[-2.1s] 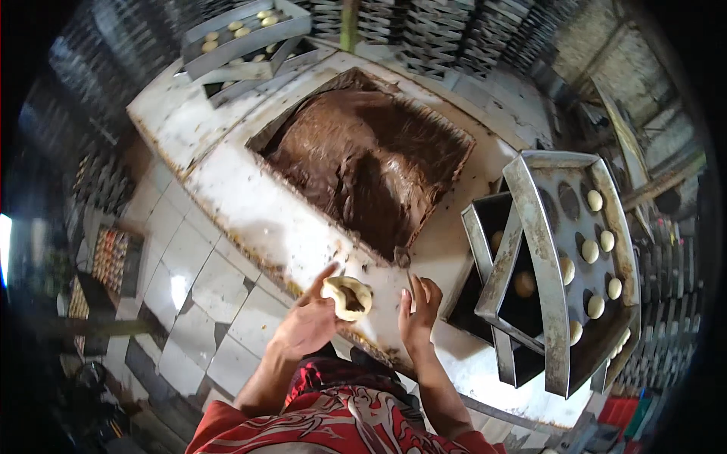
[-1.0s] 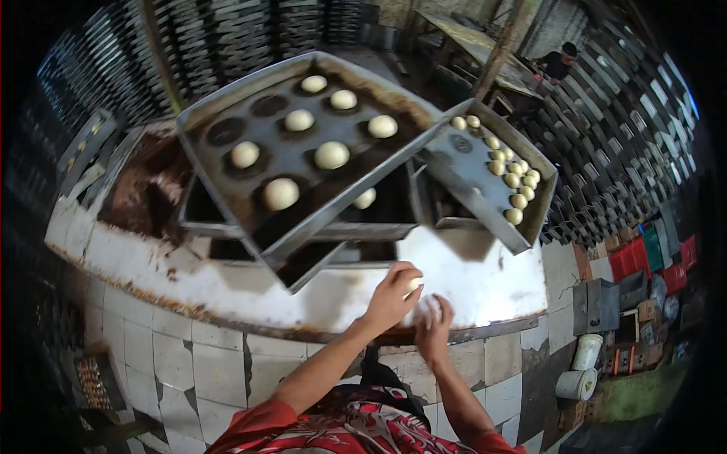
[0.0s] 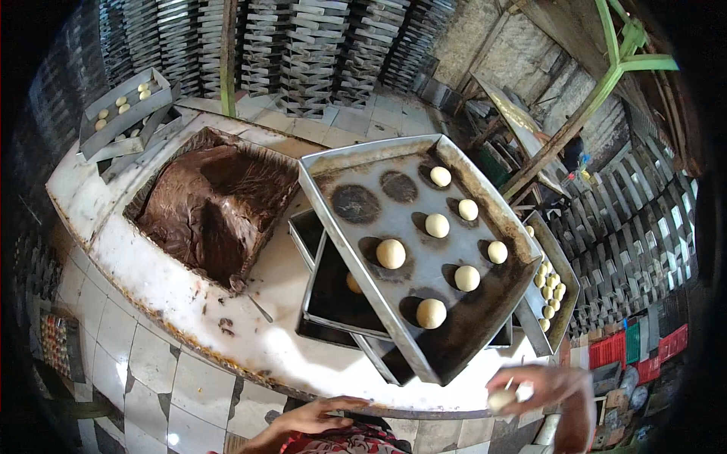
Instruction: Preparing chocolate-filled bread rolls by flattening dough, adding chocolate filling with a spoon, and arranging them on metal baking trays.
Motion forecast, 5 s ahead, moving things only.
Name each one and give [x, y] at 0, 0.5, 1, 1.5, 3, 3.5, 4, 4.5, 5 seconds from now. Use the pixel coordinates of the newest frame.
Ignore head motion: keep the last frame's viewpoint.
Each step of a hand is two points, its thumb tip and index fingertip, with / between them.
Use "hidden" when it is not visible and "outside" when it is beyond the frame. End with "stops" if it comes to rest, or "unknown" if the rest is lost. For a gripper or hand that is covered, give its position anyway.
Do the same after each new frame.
metal spoon: [257, 304] hidden hidden hidden [217, 295] [233, 329] [257, 303] stops
pale dough ball: [501, 398] [355, 200] stops
pale dough ball: hidden hidden hidden [335, 453] [158, 268] [214, 365] [274, 440] [494, 394] [507, 377]
left hand: [351, 425]/[366, 406] [368, 426]/[395, 408] [462, 428]/[464, 412] [344, 449]/[343, 432] [148, 278]/[168, 268] [215, 369]/[218, 337] [283, 437]/[285, 420] [484, 395]/[490, 384] [422, 416]/[426, 398]
right hand: [495, 413]/[478, 384] [435, 188]/[430, 163] [551, 326]/[549, 320] outside [224, 307]/[217, 297] [238, 331]/[236, 331] [291, 435]/[283, 426] [474, 407]/[477, 400] [490, 372]/[491, 373]

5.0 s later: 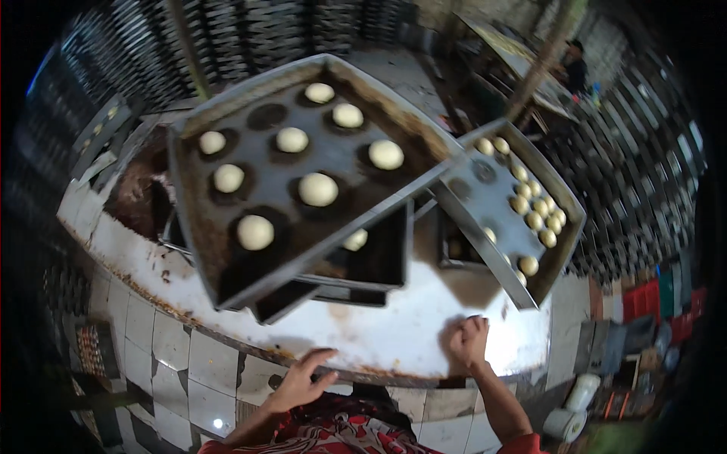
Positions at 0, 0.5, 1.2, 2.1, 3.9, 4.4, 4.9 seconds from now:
pale dough ball: [407, 335] [394, 298] [283, 124] hidden hidden hidden hidden
left hand: [340, 375]/[342, 352] [273, 375]/[290, 357] [374, 419]/[389, 410] [578, 338]/[578, 338] [692, 183]/[689, 181] [676, 221]/[675, 213] [575, 389]/[572, 382]
right hand: [456, 327]/[458, 328] [389, 306]/[387, 277] [550, 336]/[555, 306] [568, 349]/[565, 349] unknown

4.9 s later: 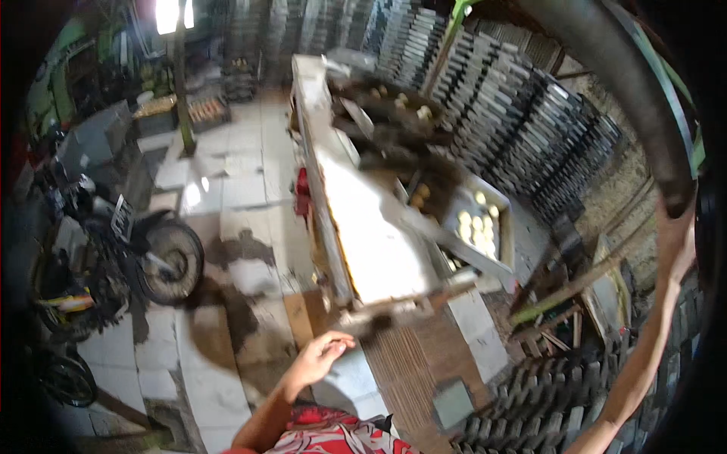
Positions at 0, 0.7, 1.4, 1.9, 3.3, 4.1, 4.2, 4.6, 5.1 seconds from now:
empty metal baking tray: [636, 96] [401, 84] [396, 110] stops
left hand: [345, 347]/[352, 342] [207, 244]/[207, 254] [276, 132]/[277, 138] unknown
right hand: [654, 187]/[676, 163] [408, 89]/[405, 73] [359, 142]/[368, 135] unknown

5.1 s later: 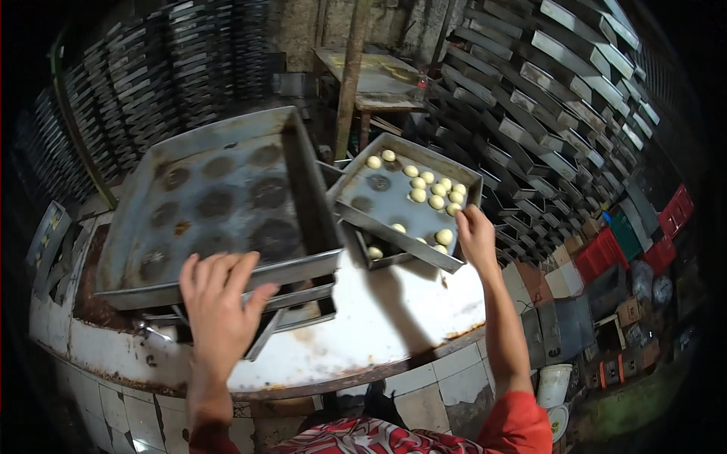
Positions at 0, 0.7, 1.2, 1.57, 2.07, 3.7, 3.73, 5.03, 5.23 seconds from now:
metal spoon: [157, 331] [157, 331] [157, 322] [134, 352] [120, 317] [155, 342] stops
pale dough ball: hidden [324, 399] [208, 441] [171, 387] [123, 356] [323, 389] [355, 376] [211, 248] [208, 241]
left hand: [270, 288]/[248, 260] [320, 410]/[331, 395] [210, 446]/[205, 430] [176, 388]/[171, 375] [123, 367]/[127, 358] [314, 391]/[313, 381] [347, 377]/[349, 367] [232, 429]/[238, 425] [204, 350]/[184, 306]
right hand: [456, 222]/[459, 225] [350, 410]/[346, 403] [165, 329]/[168, 321] [145, 357]/[146, 355] [129, 318]/[133, 317] [339, 401]/[337, 389] [376, 374]/[374, 365] [212, 263]/[213, 234] [304, 181]/[309, 124]

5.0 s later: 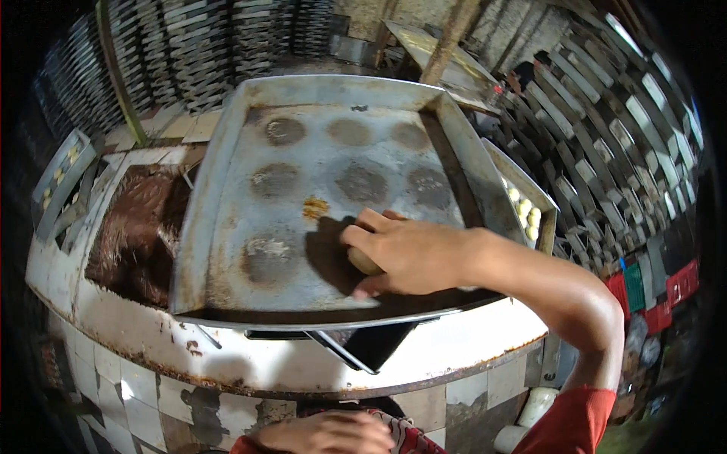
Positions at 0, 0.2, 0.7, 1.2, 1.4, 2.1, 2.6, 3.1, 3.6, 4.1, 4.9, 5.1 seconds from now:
metal spoon: [208, 336] [208, 336] [208, 336] [208, 336] [208, 336] [186, 334] [171, 333] [194, 326] stops
empty metal baking tray: [341, 199] [341, 199] [347, 183] stops
pale dough ball: hidden hidden [503, 219] [326, 450] [293, 441] [197, 359] [138, 322] [234, 395] [415, 398] [452, 372] [520, 305] [537, 284]
pale dough ball: hidden hidden [501, 209] [501, 209] [501, 209] [501, 209] [501, 209] [501, 209] [501, 209] [501, 209] [509, 225] [477, 348]
left hand: outside [386, 397]/[341, 342] [340, 338]/[311, 308] [324, 453]/[325, 440] outside/[277, 441] [185, 375]/[181, 352] [116, 322]/[129, 313] [225, 400]/[232, 382] [429, 417]/[437, 386] [458, 336]/[457, 310] [507, 235]/[507, 223] [474, 348]/[479, 328]
right hand: [369, 280]/[360, 238] [538, 228]/[532, 160] [503, 216]/[507, 213] outside [257, 406]/[251, 401] [162, 291]/[166, 288] [181, 340]/[174, 333] [223, 374]/[224, 374] [426, 408]/[433, 398] [450, 340]/[451, 335] [504, 354]/[496, 348] [547, 305]/[540, 286]

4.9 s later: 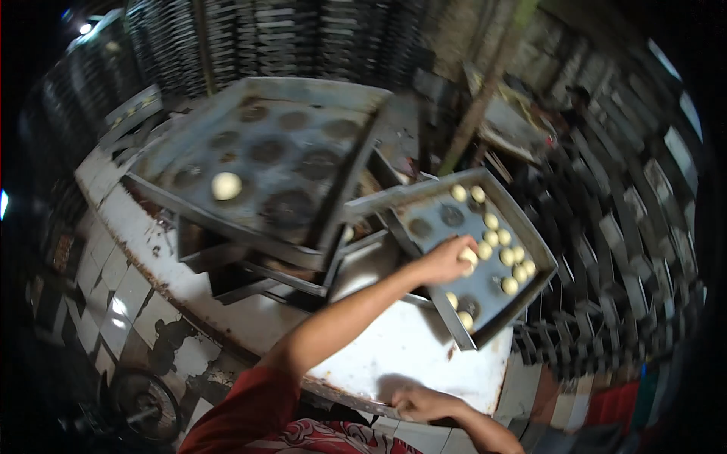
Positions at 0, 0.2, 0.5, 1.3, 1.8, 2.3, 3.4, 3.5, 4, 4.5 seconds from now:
metal spoon: [162, 241] [162, 241] [162, 241] [146, 235] [145, 217] [174, 240] [161, 239] stops
pale dough ball: [331, 311] [354, 290] [282, 201] stops
pale dough ball: [467, 260] [334, 375] [185, 366] [137, 259] [144, 227] [106, 220] [199, 327] [269, 352] [254, 356] [234, 359]
left hand: [455, 270]/[462, 255] [333, 367]/[356, 352] [200, 374]/[202, 356] [150, 271]/[150, 260] [151, 236]/[155, 229] [106, 230]/[117, 225] [217, 340]/[216, 323] [283, 363]/[282, 344] [259, 357]/[260, 338] [223, 352]/[235, 344]
right hand: [400, 411]/[394, 399] [336, 315]/[333, 280] [268, 181]/[290, 173] [151, 239]/[151, 234] [150, 223]/[152, 222] [177, 262]/[178, 247] [217, 362]/[213, 348] [285, 376]/[289, 368] [368, 357]/[370, 354] [244, 368]/[249, 353]

